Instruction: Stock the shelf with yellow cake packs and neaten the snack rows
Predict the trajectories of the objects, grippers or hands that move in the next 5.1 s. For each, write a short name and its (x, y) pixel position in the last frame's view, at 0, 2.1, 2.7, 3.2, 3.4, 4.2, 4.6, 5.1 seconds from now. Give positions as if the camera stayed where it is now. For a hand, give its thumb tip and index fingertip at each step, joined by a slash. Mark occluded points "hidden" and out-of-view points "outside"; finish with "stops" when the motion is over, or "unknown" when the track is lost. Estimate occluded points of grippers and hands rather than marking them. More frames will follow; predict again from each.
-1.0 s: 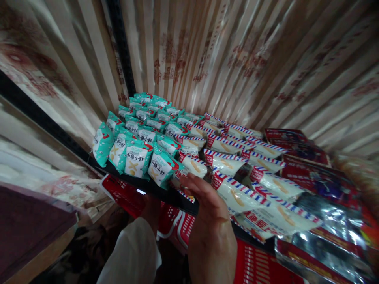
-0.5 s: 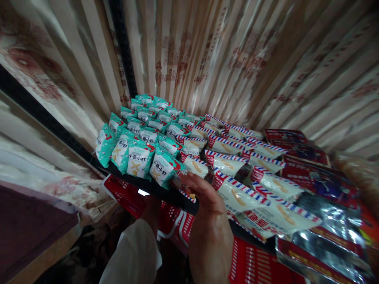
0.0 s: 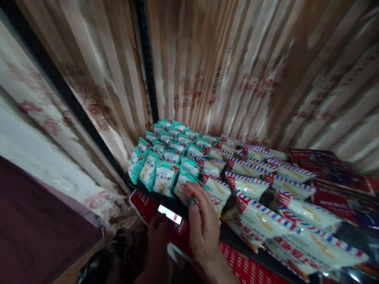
right hand: (193, 206)/(186, 188) outside unknown

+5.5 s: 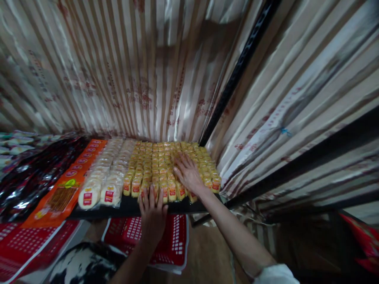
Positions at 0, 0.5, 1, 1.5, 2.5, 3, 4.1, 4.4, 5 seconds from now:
left hand: (163, 203)/(162, 188) (152, 210)/(152, 195) (109, 205)/(102, 193) (103, 193)/(80, 184) (104, 192)/(84, 182) (105, 192)/(85, 182) (104, 191)/(84, 181) (100, 193)/(84, 182) (56, 201)/(55, 189)
right hand: (175, 168)/(174, 158) (151, 169)/(150, 160) (120, 169)/(120, 160) (96, 172)/(98, 162) (93, 155)/(98, 152) (101, 146)/(107, 144) (109, 139)/(114, 139) (100, 138)/(104, 135) (64, 177)/(74, 163)

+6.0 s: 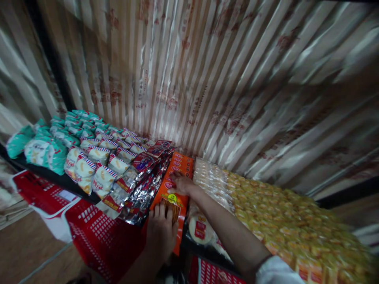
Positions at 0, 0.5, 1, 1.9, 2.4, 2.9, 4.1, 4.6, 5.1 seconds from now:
left hand: (174, 219)/(171, 208) (169, 227)/(169, 212) (161, 228)/(163, 215) (160, 229)/(164, 216) (162, 231)/(164, 216) (157, 234)/(167, 223) unknown

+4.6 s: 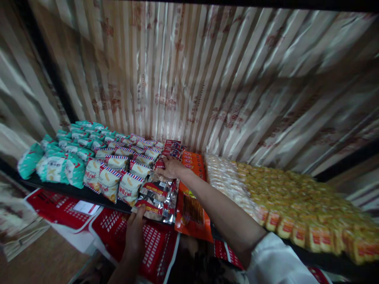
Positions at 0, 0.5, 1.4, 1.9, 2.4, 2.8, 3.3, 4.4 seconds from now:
right hand: (154, 169)/(162, 158) (154, 166)/(162, 159) (160, 158)/(167, 157) (164, 152)/(165, 151) (165, 155)/(166, 152) (164, 155)/(165, 152) unknown

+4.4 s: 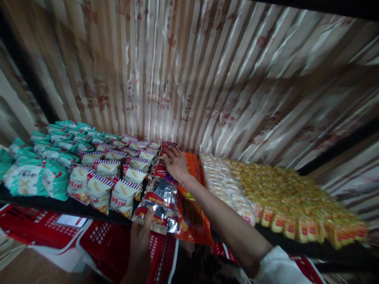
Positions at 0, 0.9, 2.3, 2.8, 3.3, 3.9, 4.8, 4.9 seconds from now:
right hand: (164, 155)/(163, 151) (138, 179)/(148, 178) (170, 202)/(178, 182) (169, 203)/(173, 183) (171, 203)/(177, 183) (155, 227)/(153, 202) (161, 223)/(152, 204) (162, 222)/(152, 204)

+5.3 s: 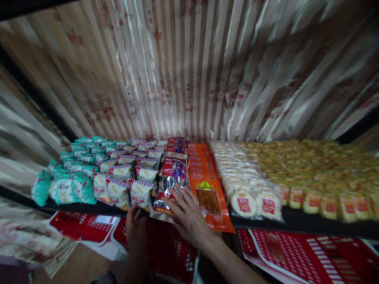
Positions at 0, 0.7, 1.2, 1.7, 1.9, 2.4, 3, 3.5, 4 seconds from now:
left hand: (143, 216)/(136, 204) (133, 214)/(129, 206) (133, 168)/(134, 165) (137, 163)/(139, 161) (131, 176)/(133, 172) (137, 217)/(131, 207) (140, 214)/(140, 206) (120, 214)/(114, 206) (127, 205)/(115, 198)

